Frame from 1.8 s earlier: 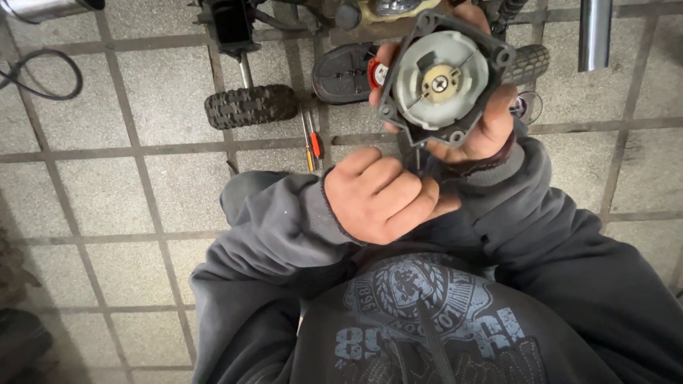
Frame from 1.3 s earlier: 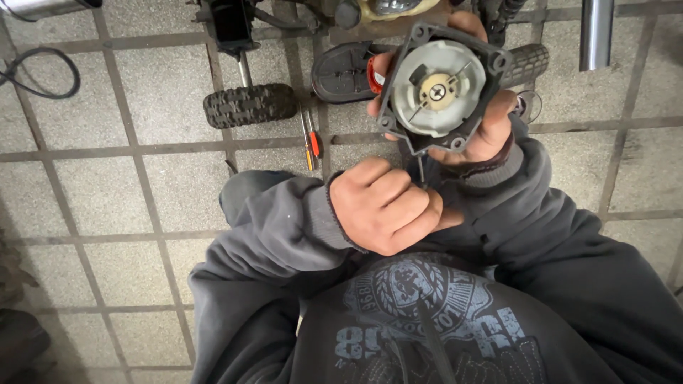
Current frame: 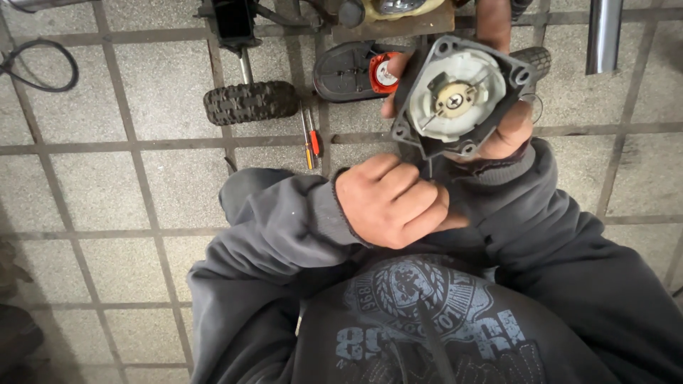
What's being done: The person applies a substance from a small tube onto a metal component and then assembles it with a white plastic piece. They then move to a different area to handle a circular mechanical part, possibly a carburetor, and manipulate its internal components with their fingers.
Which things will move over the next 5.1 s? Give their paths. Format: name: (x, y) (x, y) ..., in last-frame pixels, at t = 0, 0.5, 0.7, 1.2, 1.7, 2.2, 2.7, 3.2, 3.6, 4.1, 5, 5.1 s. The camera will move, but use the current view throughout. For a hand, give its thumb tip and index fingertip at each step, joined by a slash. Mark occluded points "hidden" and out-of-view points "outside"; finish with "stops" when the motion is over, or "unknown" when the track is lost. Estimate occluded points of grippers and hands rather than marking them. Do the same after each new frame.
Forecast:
black recoil starter with white pulley: (457, 98) (452, 95) (454, 89) (452, 82) (449, 84) (454, 81) (453, 80) (450, 72) (451, 72) (454, 78) (457, 76) (460, 77)
left hand: (452, 208)/(437, 192) (452, 196)/(436, 173) (450, 198)/(436, 174) (451, 185)/(438, 164) (448, 182)/(435, 160) (441, 168)/(443, 139) (440, 164)/(460, 144) (436, 164)/(439, 119) (435, 164)/(445, 119) (437, 164)/(463, 139) (425, 156)/(461, 140) (412, 158)/(462, 139)
right hand: (527, 119)/outside (523, 118)/outside (523, 118)/outside (522, 109)/outside (514, 109)/outside (518, 107)/outside (523, 101)/outside (492, 120)/(457, 8) (492, 125)/outside (494, 132)/outside (514, 113)/outside (513, 113)/outside

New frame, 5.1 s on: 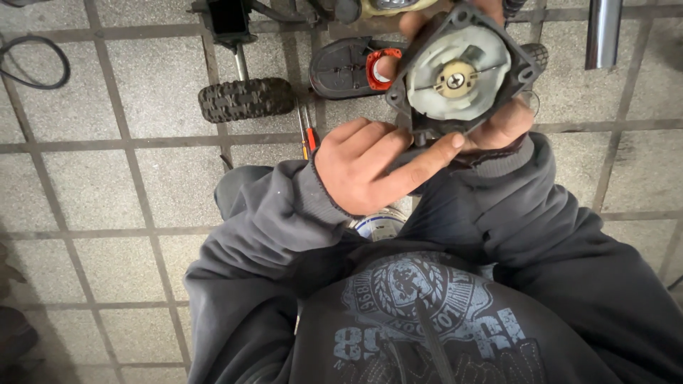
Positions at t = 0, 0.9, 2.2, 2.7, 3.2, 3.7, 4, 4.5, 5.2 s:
black recoil starter with white pulley: (459, 76) (456, 70) (449, 62) (458, 61) (473, 58) (483, 56) (476, 54) (475, 58) (471, 60)
left hand: (411, 158)/(461, 138) (435, 166)/(449, 131) (419, 135)/(391, 71) (405, 144)/(387, 97) (405, 166)/(388, 140) (426, 183)/(408, 178) (428, 188)/(407, 188) (428, 189)/(403, 194) (432, 191)/(404, 196)
right hand: (513, 113)/outside (509, 114)/(463, 3) (431, 135)/(462, 10) (453, 126)/(446, 24) (468, 121)/(459, 21) (541, 104)/(451, 21) (552, 83)/(448, 24) (549, 98)/(444, 28) (552, 104)/(441, 31)

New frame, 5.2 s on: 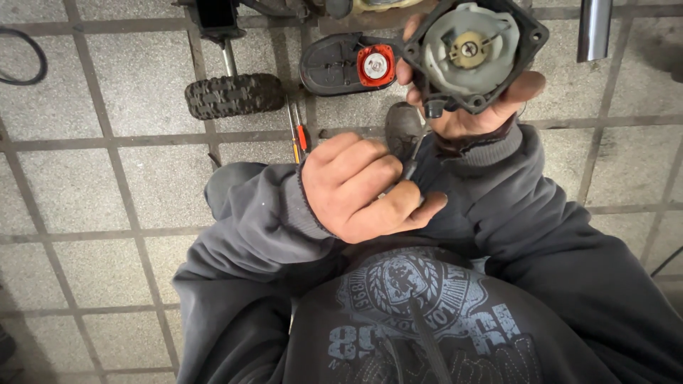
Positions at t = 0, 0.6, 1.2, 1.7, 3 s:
black recoil starter with white pulley: (472, 49) (505, 52) (494, 45) (470, 61) (493, 46)
left hand: (433, 182)/(406, 187) (462, 184)/(443, 161) (466, 187)/(454, 152) (450, 166)/(441, 130) (313, 55)/(299, 50)
right hand: (551, 93)/(439, 21) (577, 92)/(493, 26) (563, 66)/(498, 26) (515, 84)/(443, 36) (539, 37)/(514, 14)

